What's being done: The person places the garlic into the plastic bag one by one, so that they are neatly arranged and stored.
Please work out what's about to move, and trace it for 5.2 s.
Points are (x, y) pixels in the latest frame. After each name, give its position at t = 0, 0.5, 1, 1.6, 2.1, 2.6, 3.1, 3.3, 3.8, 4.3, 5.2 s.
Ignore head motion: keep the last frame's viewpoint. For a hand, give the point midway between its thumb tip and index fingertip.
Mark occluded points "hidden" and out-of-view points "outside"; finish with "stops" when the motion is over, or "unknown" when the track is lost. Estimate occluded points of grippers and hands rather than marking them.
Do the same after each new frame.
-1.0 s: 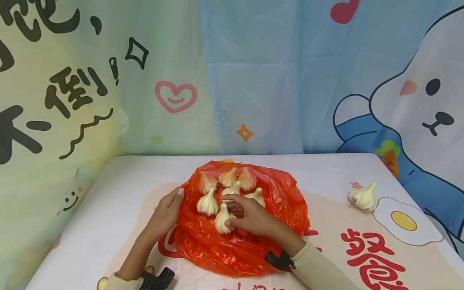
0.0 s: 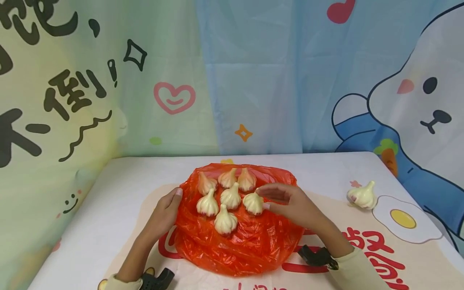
white garlic bulb: (362, 197) (362, 197) (362, 197) (362, 197) (362, 197) (361, 198) (359, 200) (358, 201) (344, 197) (332, 193) (301, 202)
right hand: (266, 196) (300, 196) (346, 177) (387, 176) (373, 181) unknown

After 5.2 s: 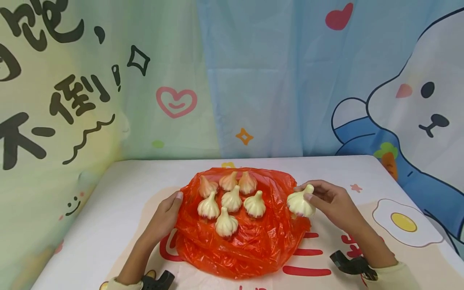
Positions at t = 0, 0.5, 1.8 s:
white garlic bulb: (301, 202) (281, 211) (244, 222)
right hand: (304, 188) (282, 199) (245, 210)

